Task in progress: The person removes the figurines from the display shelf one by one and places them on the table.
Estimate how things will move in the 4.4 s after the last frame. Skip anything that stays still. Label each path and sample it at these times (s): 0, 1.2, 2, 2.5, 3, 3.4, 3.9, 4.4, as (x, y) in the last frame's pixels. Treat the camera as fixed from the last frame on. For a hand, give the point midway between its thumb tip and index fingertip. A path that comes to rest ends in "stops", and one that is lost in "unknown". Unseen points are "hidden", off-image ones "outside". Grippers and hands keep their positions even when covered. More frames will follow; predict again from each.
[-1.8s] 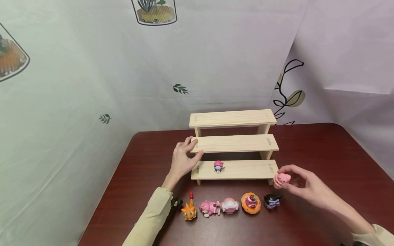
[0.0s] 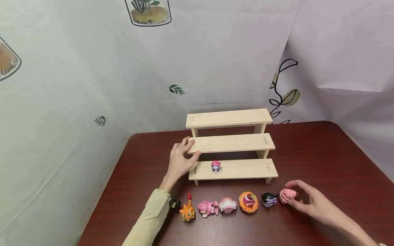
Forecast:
right hand: (287, 198) (275, 179) (244, 174) (230, 171) (222, 168) (218, 167) (213, 168) (212, 168)

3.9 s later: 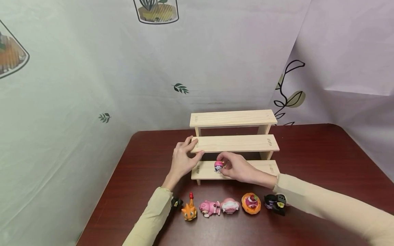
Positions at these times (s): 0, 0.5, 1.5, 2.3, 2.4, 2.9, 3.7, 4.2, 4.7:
small purple figurine with pink hat: (219, 166) (219, 166) (229, 167) (245, 167) (249, 167) (268, 168) (297, 174) (304, 182) (305, 192)
right hand: (217, 168) (215, 168) (225, 170) (242, 171) (245, 171) (264, 172) (294, 177) (301, 184) (302, 194)

